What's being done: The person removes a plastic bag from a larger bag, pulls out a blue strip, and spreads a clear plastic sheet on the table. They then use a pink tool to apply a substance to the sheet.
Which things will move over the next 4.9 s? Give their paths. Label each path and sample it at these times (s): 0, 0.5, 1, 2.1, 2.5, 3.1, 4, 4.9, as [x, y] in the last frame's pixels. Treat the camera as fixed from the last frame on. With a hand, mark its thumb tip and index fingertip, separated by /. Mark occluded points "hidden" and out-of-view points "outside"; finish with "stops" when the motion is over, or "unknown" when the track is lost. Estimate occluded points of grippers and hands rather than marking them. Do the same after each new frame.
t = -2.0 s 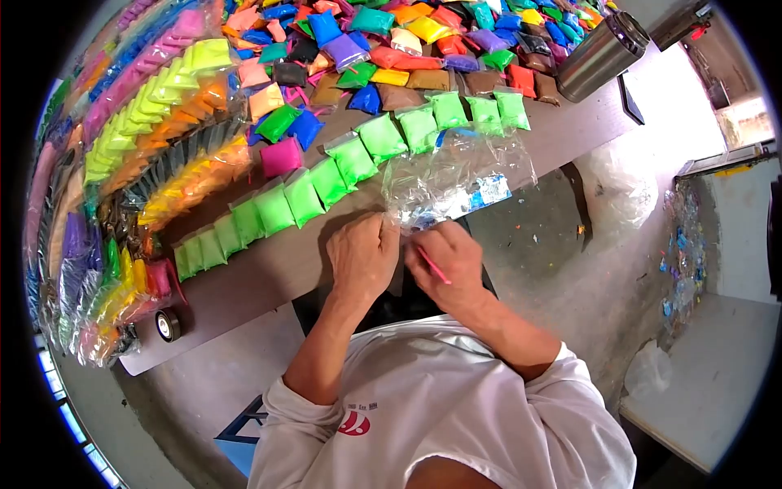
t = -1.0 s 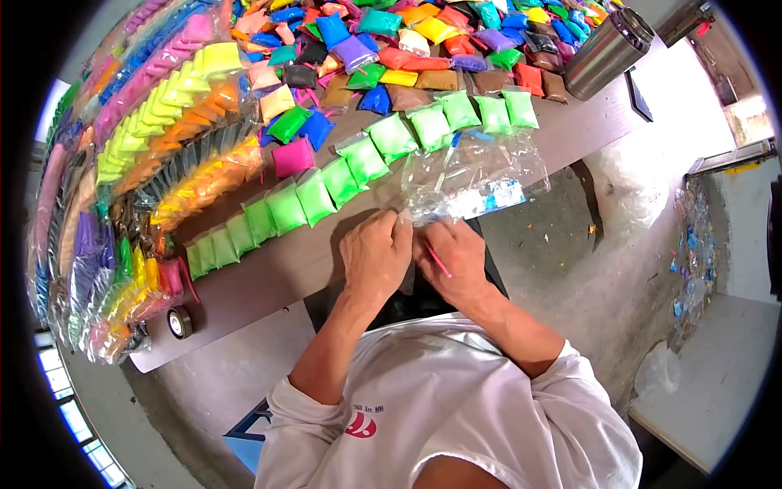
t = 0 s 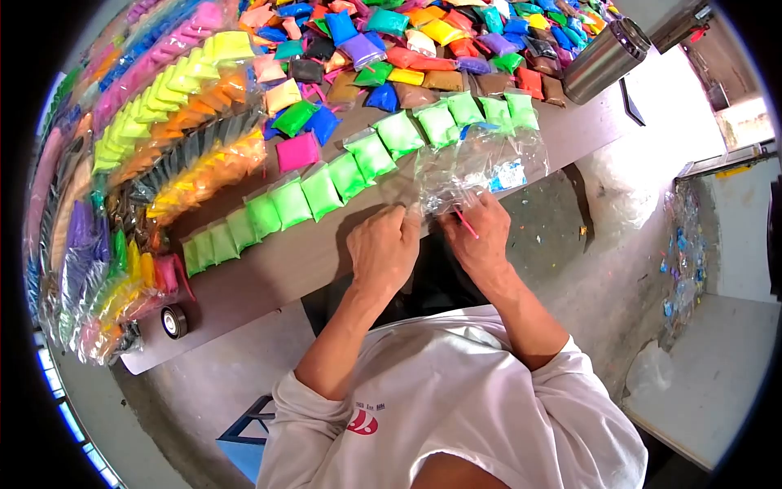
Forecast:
thin pink tool: [467, 224] [470, 231] [457, 251] [452, 248] [457, 243] [458, 254] [489, 231] [480, 225]
right hand: [444, 214]/[450, 205] [445, 219]/[453, 214] [434, 233]/[440, 227] [435, 229]/[447, 226] [437, 224]/[446, 219] [435, 231]/[446, 233] [467, 213]/[475, 214] [458, 209]/[470, 209]

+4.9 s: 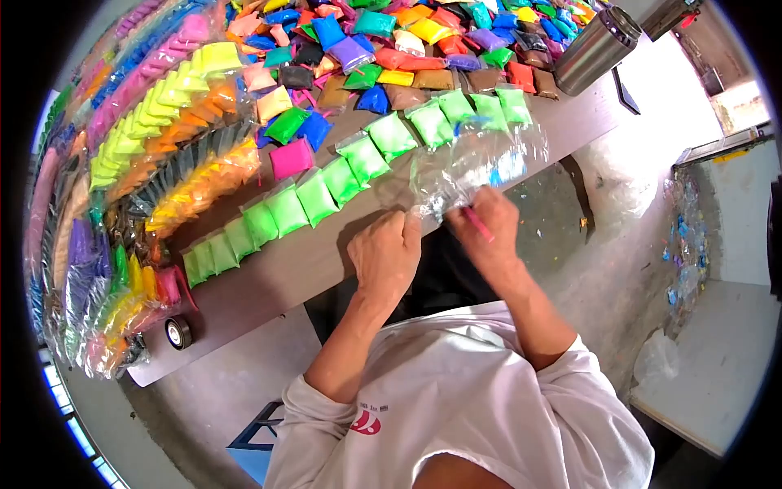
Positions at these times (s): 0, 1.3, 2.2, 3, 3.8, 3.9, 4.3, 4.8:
thin pink tool: [477, 222] [459, 236] [490, 229] [493, 224] [507, 209] [477, 231] [488, 216] [512, 186]
right hand: [454, 208]/[465, 207] [436, 220]/[445, 216] [464, 212]/[476, 213] [472, 207]/[480, 204] [487, 191]/[493, 190] [461, 212]/[467, 209] [467, 206]/[477, 201] [487, 175]/[495, 175]

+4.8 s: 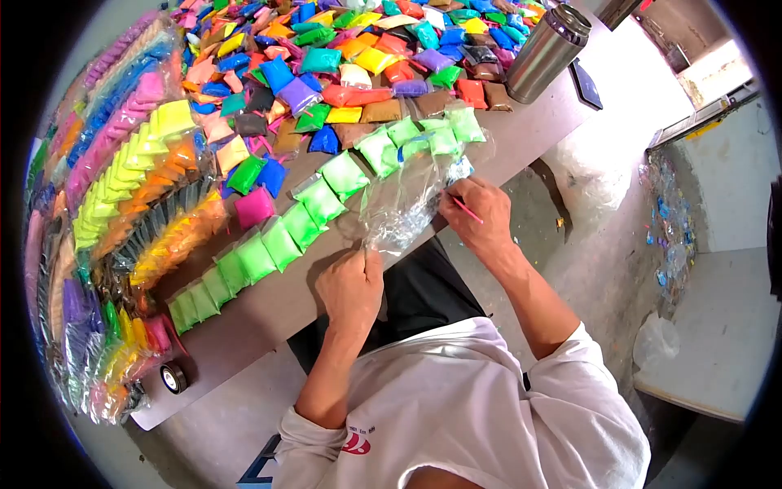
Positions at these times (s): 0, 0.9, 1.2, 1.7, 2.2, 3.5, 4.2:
thin pink tool: [467, 209] [451, 229] [480, 209] [515, 186] [486, 206] [490, 191] [499, 193]
right hand: [441, 202]/[449, 200] [432, 218]/[435, 212] [463, 196]/[468, 196] [501, 175]/[506, 175] [471, 188]/[476, 186] [465, 185]/[473, 184] [477, 176]/[484, 175]

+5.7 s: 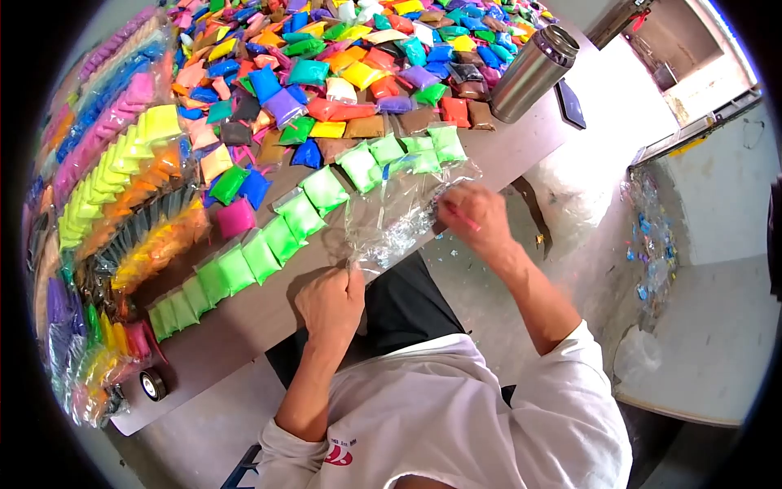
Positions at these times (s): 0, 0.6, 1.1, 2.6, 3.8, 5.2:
clear plastic bag with blue-white label: [403, 210] [404, 211] [406, 211] [399, 213] [404, 206] [364, 184]
thin pink tool: [463, 216] [490, 205] [484, 216] [475, 190] [428, 254] [364, 245]
right hand: [444, 204]/[450, 203] [469, 195]/[476, 194] [464, 202]/[466, 201] [455, 182]/[462, 182] [407, 248]/[414, 240] [330, 243]/[331, 233]

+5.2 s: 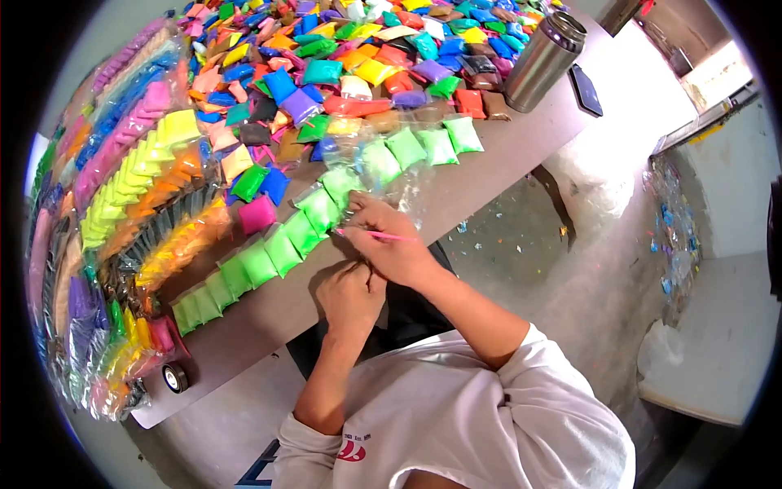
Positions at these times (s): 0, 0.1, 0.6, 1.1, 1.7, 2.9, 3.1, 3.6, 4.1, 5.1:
clear plastic bag with blue-white label: [381, 177] [391, 174] [423, 203] [419, 200] [421, 199] [428, 196] [426, 200] [428, 204] [427, 201] [421, 202]
thin pink tool: [382, 236] [403, 233] [487, 210] [458, 224] [439, 242] [433, 260] [490, 211] [469, 261] [441, 272] [461, 232]
right hand: [348, 235]/[349, 226] [363, 237]/[360, 230] [453, 201]/[456, 205] [441, 210]/[444, 207] [421, 234]/[420, 226] [414, 244]/[420, 243] [471, 201]/[475, 199] [445, 242]/[449, 241] [415, 258]/[422, 257] [445, 219]/[451, 221]

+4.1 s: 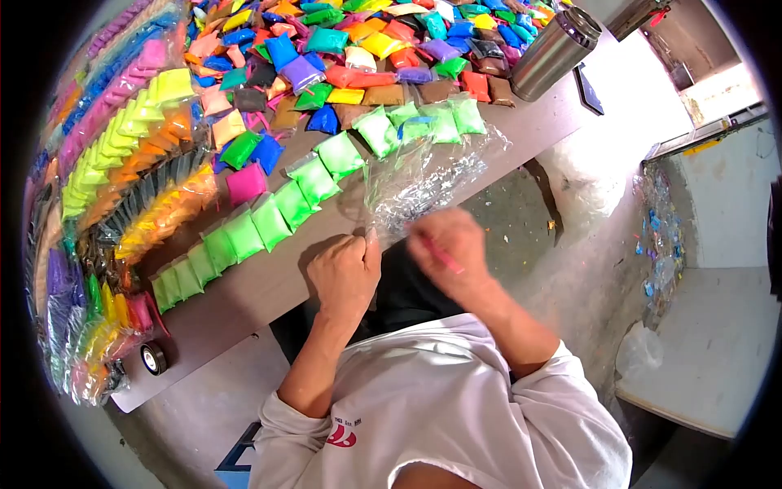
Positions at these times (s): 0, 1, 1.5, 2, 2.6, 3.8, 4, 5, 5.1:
thin pink tool: [440, 253] [461, 213] [459, 211] [444, 243] [429, 230] [439, 213] [501, 180] [459, 242] [419, 262]
right hand: [413, 237]/[421, 236] [445, 199]/[451, 202] [438, 195]/[443, 196] [420, 230]/[420, 221] [411, 219]/[420, 217] [417, 203]/[422, 198] [484, 170]/[489, 172] [431, 223]/[439, 223] [403, 242]/[408, 239]

